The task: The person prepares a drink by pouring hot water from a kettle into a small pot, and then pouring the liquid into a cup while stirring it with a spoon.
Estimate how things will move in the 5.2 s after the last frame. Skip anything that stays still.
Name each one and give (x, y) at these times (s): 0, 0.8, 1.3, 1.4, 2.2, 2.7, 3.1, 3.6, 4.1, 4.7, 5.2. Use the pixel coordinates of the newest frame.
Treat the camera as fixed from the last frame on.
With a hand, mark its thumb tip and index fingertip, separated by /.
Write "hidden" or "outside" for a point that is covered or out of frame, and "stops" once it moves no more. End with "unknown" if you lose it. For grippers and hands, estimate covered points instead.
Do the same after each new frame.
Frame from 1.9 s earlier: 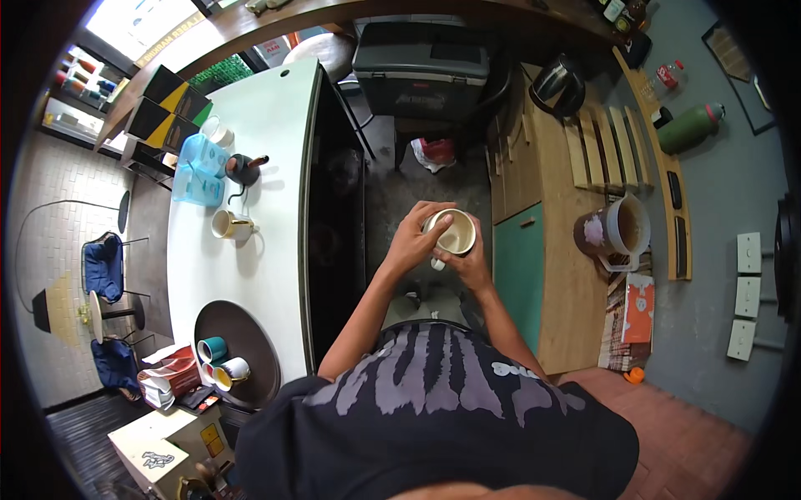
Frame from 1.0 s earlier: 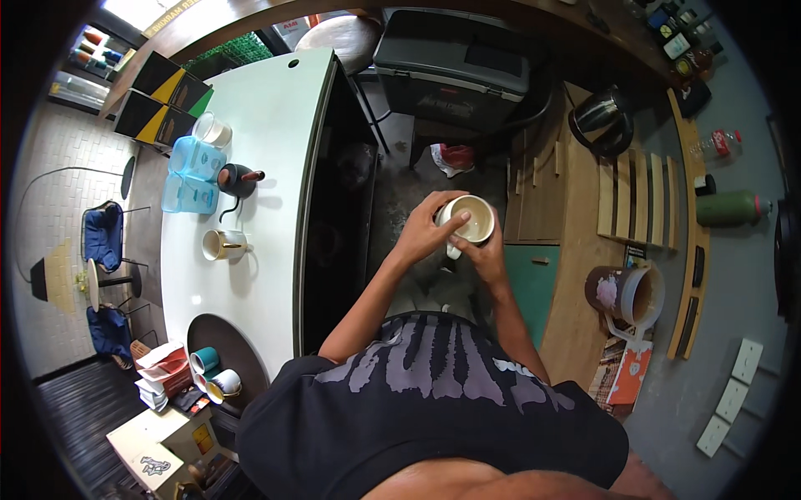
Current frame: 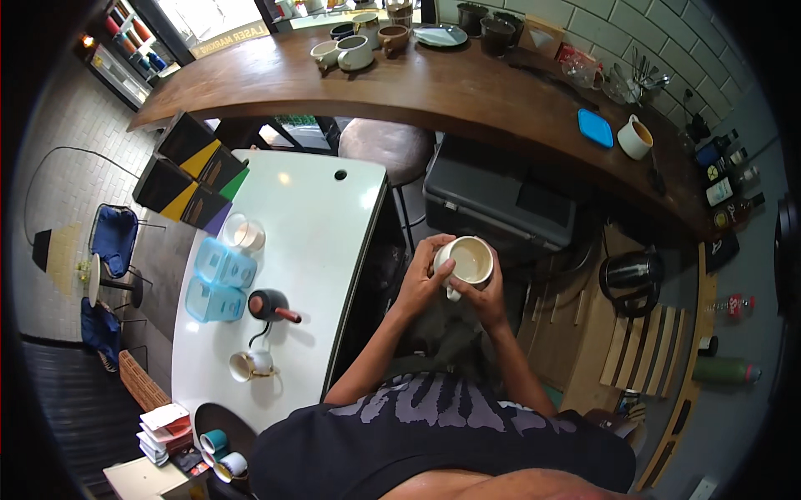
cream mug with dark base: (466, 262) (407, 78) (395, 66) (395, 66) (399, 66) (440, 79) (453, 99) (390, 57) (392, 68) (391, 63) (391, 54)
left hand: (454, 262)/(451, 240) (385, 66)/(385, 73) (396, 74)/(372, 65) (396, 76)/(374, 64) (398, 79)/(376, 69) (440, 98)/(441, 73) (456, 123)/(457, 110) (384, 67)/(365, 56) (391, 78)/(370, 64) (388, 74)/(369, 61) (391, 66)/(352, 54)
right hand: (448, 283)/(472, 241) (401, 105)/(416, 69) (402, 89)/(409, 55) (402, 90)/(410, 54) (399, 88)/(407, 53) (379, 130)/(394, 90) (382, 137)/(402, 98) (383, 79)/(395, 44) (397, 89)/(397, 56) (393, 87)/(399, 50) (398, 86)/(420, 45)

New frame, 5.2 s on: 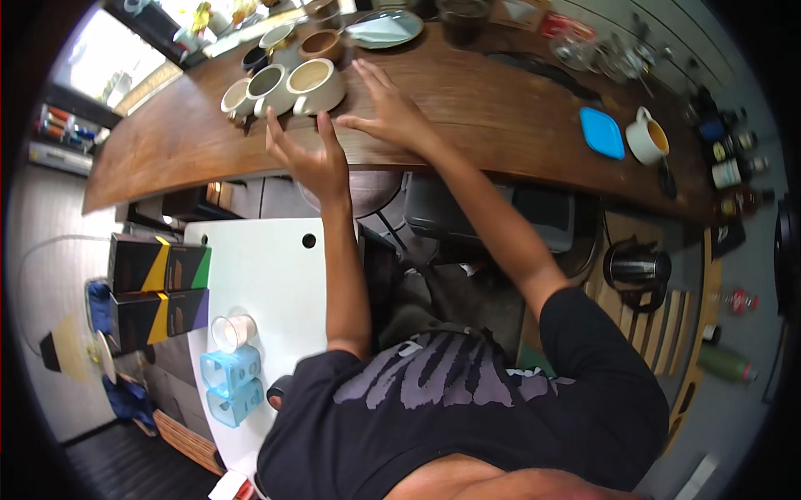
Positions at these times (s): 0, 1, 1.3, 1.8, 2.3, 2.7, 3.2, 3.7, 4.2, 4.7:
black smartphone: hidden (678, 450) (678, 450) (674, 424) (673, 424) (676, 423) (678, 418) (679, 420) (679, 416) (678, 413)
left hand: (324, 113)/(267, 110) (587, 357)/(582, 357) (615, 400)/(617, 393) (636, 431)/(636, 425) (640, 438)/(641, 432) (634, 437)/(634, 430) (631, 439)/(633, 431) (630, 439)/(631, 430) (628, 437)/(629, 429) (620, 429)/(622, 420)
right hand: (342, 123)/(356, 57) (591, 416)/(589, 402) (605, 404)/(626, 395) (668, 426)/(675, 426) (661, 422)/(675, 419) (666, 416)/(680, 413) stops

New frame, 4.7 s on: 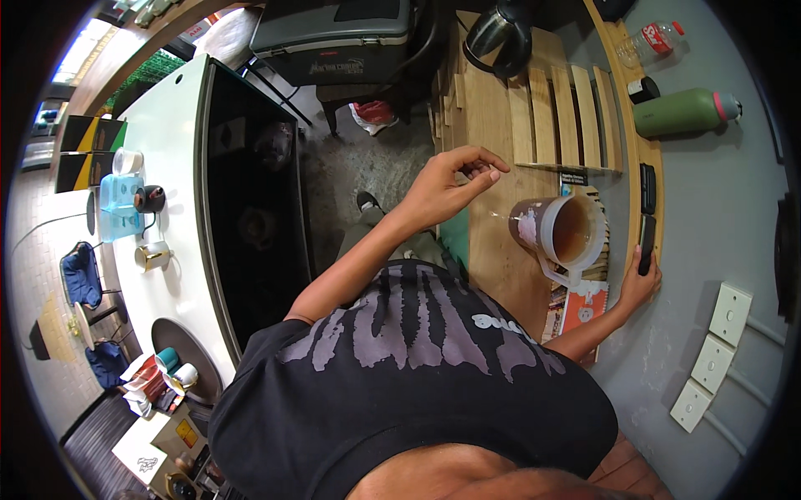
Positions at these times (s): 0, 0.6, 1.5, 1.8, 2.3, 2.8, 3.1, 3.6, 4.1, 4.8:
black smartphone: (647, 242) (662, 201) stops
small black gooseneck pot: (150, 199) (150, 199) (150, 199) (150, 199) (150, 199) (150, 199) (150, 199) (150, 199) (155, 200) (158, 177)
round black lid with wooden knob: (140, 199) (140, 199) (140, 199) (140, 199) (140, 199) (140, 199) (140, 199) (140, 199) (151, 198) (157, 172)
left hand: (495, 177)/(500, 170) (337, 82)/(349, 60) (170, 145)/(177, 125) (156, 202)/(157, 164) (159, 264)/(161, 239) (144, 325)/(148, 277) (146, 287)/(156, 256) (155, 255)/(145, 268) (160, 256)/(156, 265) (158, 292)/(159, 299)
right hand: (637, 247)/(652, 251) (421, 43)/(423, 24) (194, 152)/(199, 162) (197, 172)/(203, 181) (189, 250)/(199, 250) (171, 295)/(194, 289) (166, 287)/(175, 286) (157, 195)/(148, 166) (166, 210)/(153, 192) (176, 170)/(162, 164)

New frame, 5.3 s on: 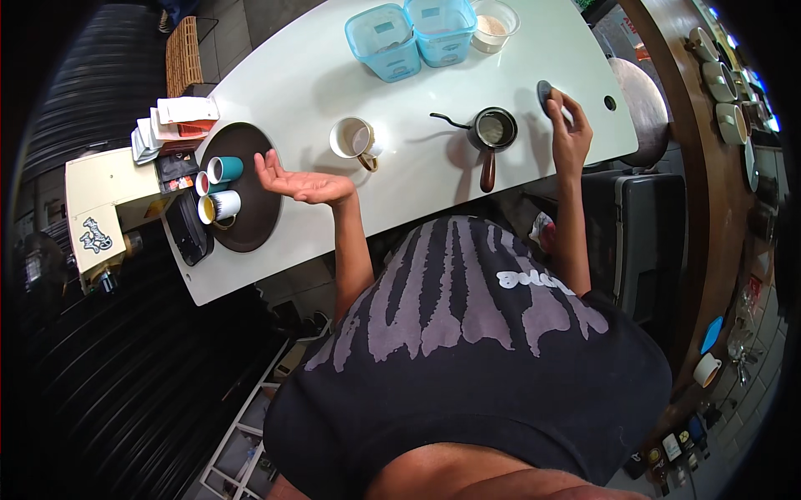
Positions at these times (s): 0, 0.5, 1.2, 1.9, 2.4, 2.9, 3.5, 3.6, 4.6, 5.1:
small black gooseneck pot: (493, 130) (493, 130) (493, 130) (493, 130) (493, 130) (493, 130) (493, 130) (493, 130) (493, 130) (492, 86)
round black lid with wooden knob: (547, 99) (536, 119) (532, 83) stops
steel and black electric kettle: hidden hidden (634, 356) (634, 356) (634, 356) (640, 361) (641, 364) (642, 364) (645, 288) (573, 189)
left hand: (289, 191)/(257, 153) (492, 164)/(459, 178) (534, 177)/(538, 105) (576, 306)/(568, 301) (591, 392)/(589, 386) (610, 386)/(606, 381) (614, 368)/(609, 363) (614, 368)/(609, 363) (483, 105)/(423, 95) (461, 92)/(477, 110)
right hand: (555, 102)/(558, 89) (535, 119)/(556, 105) (547, 170)/(540, 113) (581, 355)/(583, 344) (629, 389)/(628, 385) (630, 389)/(625, 379) (637, 381)/(629, 378) (637, 383)/(630, 379) (650, 338)/(647, 340) (592, 232)/(591, 242)

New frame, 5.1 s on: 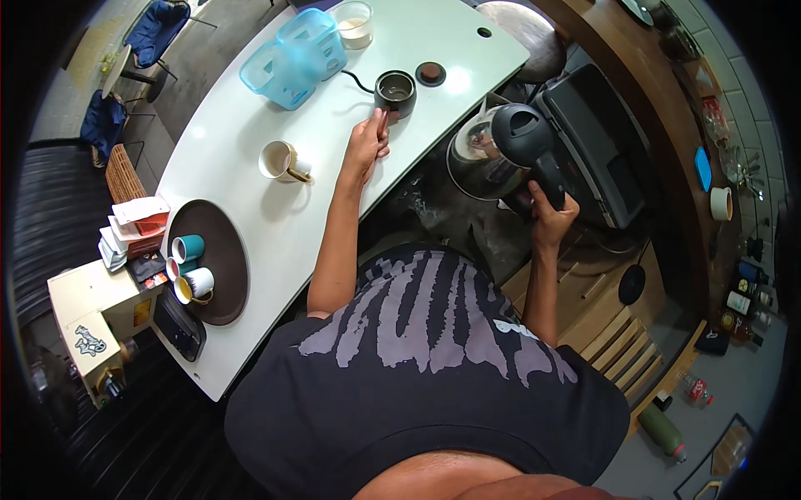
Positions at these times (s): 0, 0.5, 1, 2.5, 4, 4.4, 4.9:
small black gooseneck pot: (394, 94) (433, 100) (445, 102) (419, 110) (412, 118) stops
left hand: (376, 107)/(396, 117) (418, 124)/(432, 139) (437, 130)/(443, 145) (419, 134)/(426, 149) (413, 141)/(422, 158) stops
right hand: (530, 181)/(533, 190) (524, 174)/(530, 178) (535, 176)/(544, 180) (520, 161)/(530, 162) (514, 166)/(525, 165) unknown

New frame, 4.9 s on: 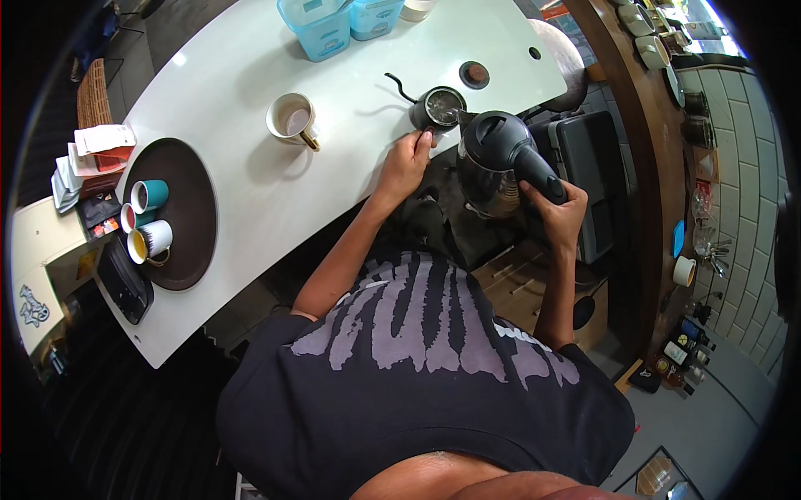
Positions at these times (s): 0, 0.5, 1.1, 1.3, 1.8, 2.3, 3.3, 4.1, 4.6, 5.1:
small black gooseneck pot: (438, 110) (439, 110) (439, 109) (440, 109) (440, 108) (439, 109) (439, 108) (437, 105) (426, 94) (427, 90)
steel and black electric kettle: (498, 160) (499, 159) (499, 160) (499, 160) (499, 161) (498, 162) (499, 162) (496, 164) (494, 168) (509, 177)
left hand: (428, 131)/(429, 148) (430, 132)/(430, 148) (429, 132)/(430, 148) (430, 132)/(430, 148) (430, 131)/(429, 149) (429, 131)/(429, 149) (429, 131)/(429, 147) (429, 130)/(431, 146) (423, 117)/(434, 129) (422, 111)/(431, 126)
right hand: (523, 184)/(531, 185) (524, 183)/(532, 184) (524, 182)/(532, 185) (524, 184)/(533, 187) (523, 184)/(532, 188) (523, 183)/(531, 187) (524, 182)/(531, 185) (518, 182)/(525, 185) (512, 193)/(515, 197) (524, 202)/(526, 203)

